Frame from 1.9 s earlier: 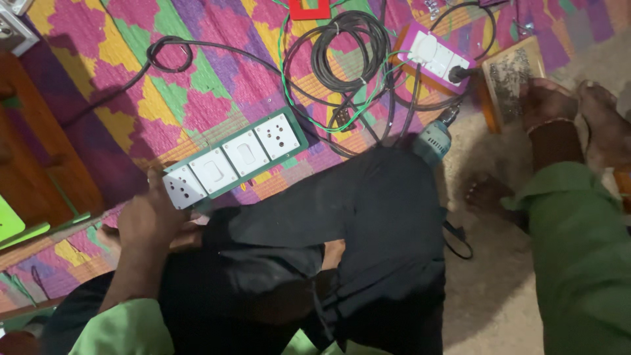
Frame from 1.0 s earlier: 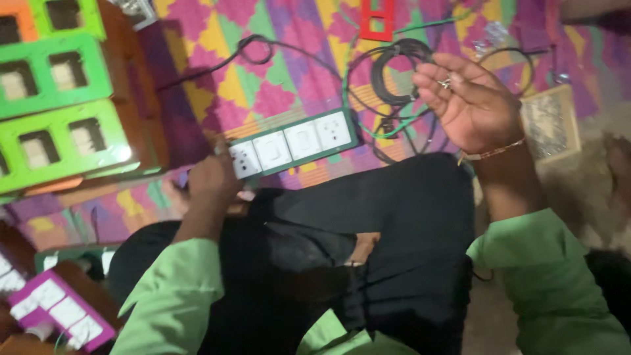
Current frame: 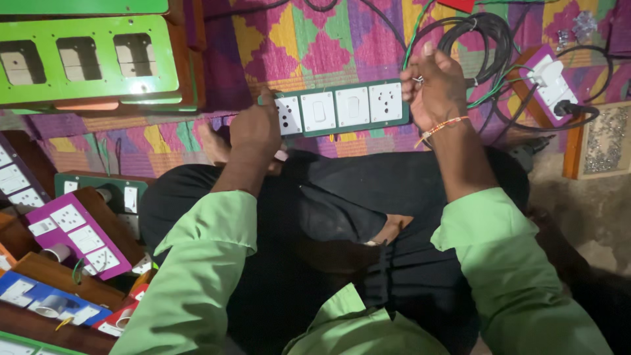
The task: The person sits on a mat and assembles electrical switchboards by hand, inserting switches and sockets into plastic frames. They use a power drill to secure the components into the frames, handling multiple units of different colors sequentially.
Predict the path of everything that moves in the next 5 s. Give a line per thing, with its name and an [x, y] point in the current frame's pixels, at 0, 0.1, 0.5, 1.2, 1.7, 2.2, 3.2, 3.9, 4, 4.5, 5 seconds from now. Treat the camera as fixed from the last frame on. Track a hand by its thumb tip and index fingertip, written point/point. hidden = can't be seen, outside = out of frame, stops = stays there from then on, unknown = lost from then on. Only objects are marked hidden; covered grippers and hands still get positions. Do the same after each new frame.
handful of small metal screws: [419, 80] [424, 78] [423, 74] [409, 82] [405, 83] [400, 84] [402, 81] [413, 84] [422, 81] [451, 101] [438, 119]
left hand: [271, 114]/[264, 93] [271, 116]/[264, 92] [275, 133]/[266, 90] [275, 128]/[267, 93] [277, 119]/[268, 90] [277, 120]/[268, 89] [277, 115]/[268, 89] [276, 116]/[268, 91] [275, 114]/[268, 89] [276, 121]/[269, 92] [278, 127]/[268, 90]
right hand: [428, 46]/[416, 60] [433, 40]/[422, 59] [424, 56]/[414, 52] [399, 75]/[398, 71] [397, 78]/[398, 76] [392, 83]/[394, 78] [391, 80]/[393, 76] [395, 72]/[406, 72] [406, 59]/[414, 64] [457, 89]/[451, 80] [436, 91]/[435, 101]

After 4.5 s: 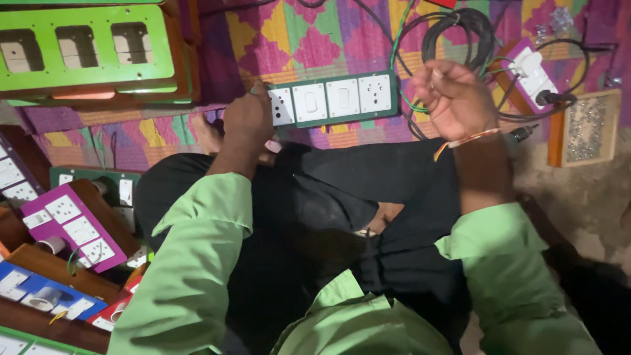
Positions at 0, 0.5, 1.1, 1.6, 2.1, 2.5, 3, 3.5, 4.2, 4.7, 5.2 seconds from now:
handful of small metal screws: [432, 87] [421, 106] [395, 112] [388, 114] [385, 119] [381, 117] [377, 118] [392, 108] [396, 101] [388, 105] [386, 116]
left hand: [264, 112]/[256, 84] [265, 118]/[255, 81] [262, 115]/[255, 93] [262, 116]/[254, 91] [261, 114]/[253, 91] [260, 111]/[254, 93] [260, 113]/[253, 89] [262, 116]/[254, 96] [263, 125]/[253, 95] [263, 122]/[253, 96] [261, 119]/[253, 92]
right hand: [437, 74]/[431, 66] [417, 78]/[417, 88] [387, 112]/[382, 105] [383, 111]/[380, 110] [379, 114]/[378, 112] [372, 120]/[375, 117] [370, 121]/[373, 119] [389, 104]/[386, 95] [395, 87]/[385, 83] [387, 94]/[386, 92] [378, 114]/[378, 112]

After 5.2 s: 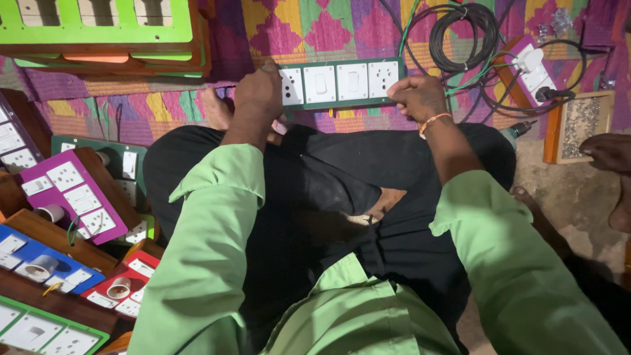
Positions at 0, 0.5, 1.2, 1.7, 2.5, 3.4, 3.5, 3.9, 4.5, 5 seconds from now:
handful of small metal screws: [400, 96] [392, 97] [395, 106] [396, 106] [401, 106] stops

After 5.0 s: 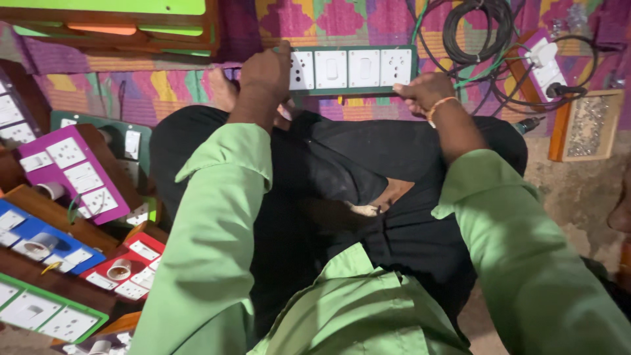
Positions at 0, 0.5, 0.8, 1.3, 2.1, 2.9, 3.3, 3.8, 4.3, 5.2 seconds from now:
handful of small metal screws: [408, 97] [409, 97] [408, 97] [409, 96] [359, 85] [356, 88] [356, 78] [355, 76] [357, 56] [300, 46]
left hand: [287, 79]/[285, 41] [288, 91]/[284, 40] [289, 80]/[285, 38] [287, 80]/[283, 44] [281, 87]/[284, 44] [288, 75]/[282, 51] [285, 75]/[280, 44] [280, 74]/[278, 42] [282, 77]/[280, 44] [285, 57]/[283, 39]
right hand: [394, 86]/[406, 88] [395, 87]/[404, 90] [394, 86]/[408, 88] [394, 84]/[406, 89] [361, 84]/[356, 79] [355, 84]/[351, 78] [359, 73]/[353, 74] [357, 74]/[354, 69] [352, 52]/[353, 49] [293, 51]/[300, 43]

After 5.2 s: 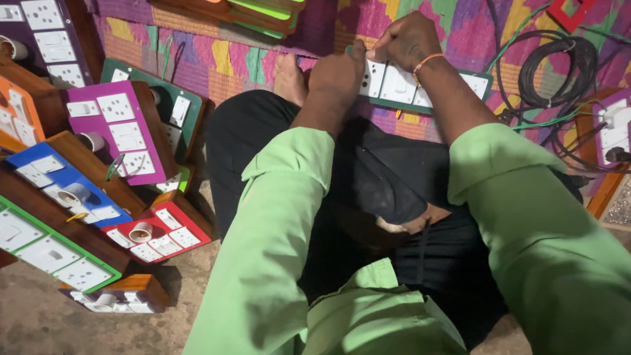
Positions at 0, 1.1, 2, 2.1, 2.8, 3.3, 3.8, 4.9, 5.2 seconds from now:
green switchboard with white switches and sockets: [417, 87] [418, 84] [421, 84] [421, 84] [422, 82] [424, 82] stops
handful of small metal screws: [375, 51] [383, 48] [386, 52] [388, 50] [439, 78] [405, 114] [382, 104] [381, 98] [394, 104]
right hand: [366, 54]/[376, 48] [370, 46]/[374, 43] [375, 49]/[381, 42] [374, 50]/[380, 43] [433, 83]/[426, 74] [404, 111]/[400, 112] [378, 107]/[376, 101] [378, 95]/[377, 89] [388, 101]/[390, 94]

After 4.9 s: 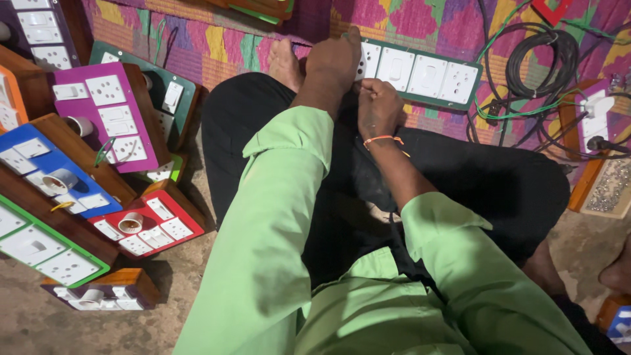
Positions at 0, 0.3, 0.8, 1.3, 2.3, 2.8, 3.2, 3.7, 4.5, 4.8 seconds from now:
handful of small metal screws: [366, 88] [379, 94] [393, 98] [372, 94] [367, 85] [366, 83] [366, 84] [365, 86] [371, 86] [374, 86]
right hand: [363, 85]/[362, 79] [373, 92]/[374, 84] [393, 89]/[393, 90] [369, 93]/[368, 86] [367, 87]/[365, 85] [368, 87]/[364, 84] [369, 87]/[364, 84] [367, 88]/[364, 84] [364, 81]/[371, 83] [366, 86]/[371, 89]

